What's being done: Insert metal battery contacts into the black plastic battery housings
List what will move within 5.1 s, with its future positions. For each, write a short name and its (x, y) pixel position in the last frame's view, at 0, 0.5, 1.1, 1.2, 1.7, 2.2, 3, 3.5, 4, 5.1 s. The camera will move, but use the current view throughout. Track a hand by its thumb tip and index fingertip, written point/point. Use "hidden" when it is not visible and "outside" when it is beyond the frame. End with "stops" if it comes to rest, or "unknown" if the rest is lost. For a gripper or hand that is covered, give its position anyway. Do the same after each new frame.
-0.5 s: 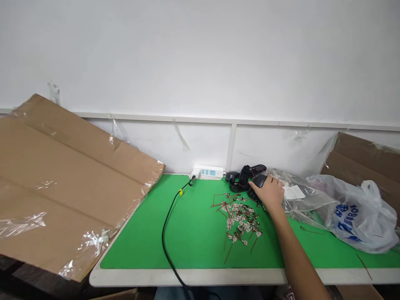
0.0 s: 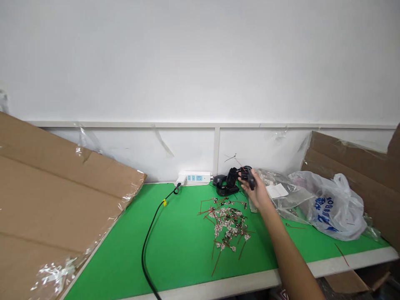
black plastic battery housing: (248, 178) (226, 196) (209, 208) (207, 208) (206, 214) (206, 217) (190, 195) (195, 199) (191, 197) (202, 214)
metal contact with red wire: hidden hidden hidden hidden hidden hidden hidden (212, 214) (217, 197) (205, 206)
right hand: (253, 171)/(243, 172) (221, 189)/(218, 186) (211, 196)/(206, 210) (210, 198)/(206, 213) (207, 202)/(202, 209) (207, 208)/(204, 214) (214, 208)/(212, 204) (214, 210)/(213, 213) (216, 196)/(217, 192) (206, 206)/(205, 202)

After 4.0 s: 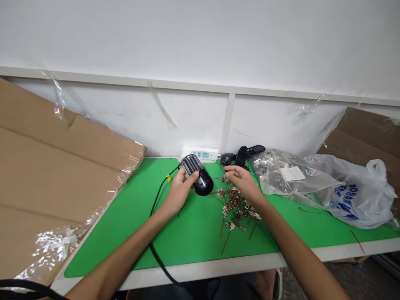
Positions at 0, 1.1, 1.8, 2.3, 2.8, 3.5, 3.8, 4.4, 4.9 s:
black plastic battery housing: (198, 174) (210, 193) (214, 187) (214, 183) (213, 189) (211, 191) (212, 190) (208, 182) (208, 199)
metal contact with red wire: (225, 175) (212, 184) (215, 182) (219, 180) (217, 183) (216, 185) (215, 185) (209, 183) (212, 200)
left hand: (199, 172)/(198, 168) (212, 184)/(214, 182) (210, 183)/(210, 177) (217, 192)/(215, 178) (221, 202)/(214, 179) (214, 200)/(212, 182) (216, 203)/(213, 181) (206, 183)/(206, 170) (210, 197)/(212, 182)
right hand: (225, 174)/(224, 170) (214, 184)/(213, 180) (219, 182)/(215, 180) (222, 178)/(220, 179) (219, 181)/(219, 185) (218, 186)/(217, 187) (216, 185)/(216, 188) (215, 184)/(214, 184) (214, 199)/(208, 184)

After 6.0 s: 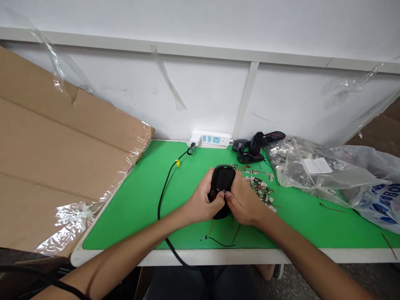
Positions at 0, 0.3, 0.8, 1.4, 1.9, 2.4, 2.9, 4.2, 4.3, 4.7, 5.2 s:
black plastic battery housing: (221, 190) (221, 190) (221, 190) (220, 190) (220, 190) (214, 173) (226, 176) (224, 182) (226, 183) (214, 159) (210, 168)
metal contact with red wire: (224, 193) (224, 194) (223, 193) (222, 193) (223, 193) (219, 181) (226, 177) hidden hidden (218, 165) (213, 174)
left hand: (225, 194)/(226, 182) (225, 195)/(227, 181) (224, 194)/(227, 181) (223, 195)/(225, 182) (224, 192)/(226, 179) (216, 184)/(216, 161) (226, 191)/(227, 159) (222, 190)/(221, 173) (223, 192)/(223, 175) (221, 171)/(210, 147) (216, 167)/(215, 160)
right hand: (225, 194)/(220, 177) (226, 194)/(220, 178) (226, 194)/(221, 178) (225, 193)/(221, 181) (224, 192)/(221, 180) (224, 189)/(225, 175) (231, 173)/(228, 176) (229, 171)/(233, 157) (227, 173)/(226, 163) (255, 158)/(257, 149) (274, 178)/(271, 176)

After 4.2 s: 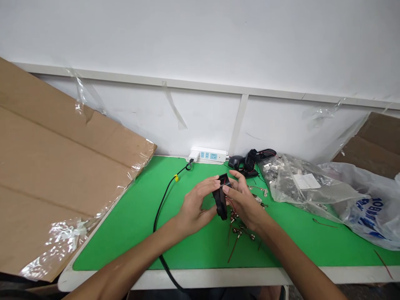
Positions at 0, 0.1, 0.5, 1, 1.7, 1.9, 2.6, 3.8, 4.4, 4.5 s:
black plastic battery housing: (221, 196) (223, 196) (213, 174) (209, 183) (209, 185) (212, 184) (211, 202) (218, 216) stops
metal contact with red wire: hidden hidden (216, 180) (212, 189) (212, 188) (213, 185) hidden hidden hidden hidden
small metal contact plate: hidden hidden hidden hidden (244, 178) (238, 182) (235, 182) (222, 190) (226, 191) (226, 192)
left hand: (220, 204)/(219, 187) (220, 206)/(220, 188) (219, 185)/(209, 163) (214, 181)/(213, 175) (212, 177)/(213, 176) (209, 173)/(217, 177) (226, 189)/(219, 189) (223, 187)/(224, 192) (224, 189)/(223, 187) (225, 190)/(224, 188)
right hand: (226, 185)/(230, 172) (224, 187)/(223, 178) (250, 174)/(251, 165) (270, 193)/(268, 191) (247, 181)/(243, 174) (243, 184)/(240, 185) (239, 183)/(241, 181) (224, 190)/(223, 192) (231, 192)/(235, 201) (229, 194)/(238, 201)

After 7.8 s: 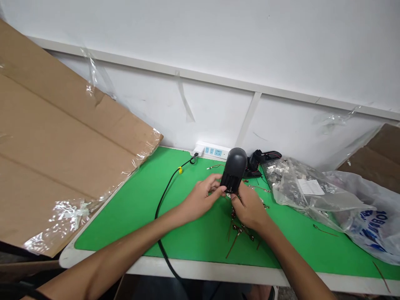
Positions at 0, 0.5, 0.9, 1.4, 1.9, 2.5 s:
black plastic battery housing: (233, 171) (234, 172) (231, 171) (230, 173) (230, 178) (227, 181)
left hand: (226, 189)/(228, 180) (226, 191)/(229, 181) (226, 189)/(225, 183) (229, 186)/(222, 175) (227, 194)/(227, 185) (226, 194)/(225, 188)
right hand: (233, 196)/(229, 190) (233, 193)/(232, 190) (230, 193)/(229, 193) (232, 189)/(234, 199) (237, 186)/(239, 199) (236, 188)/(238, 201)

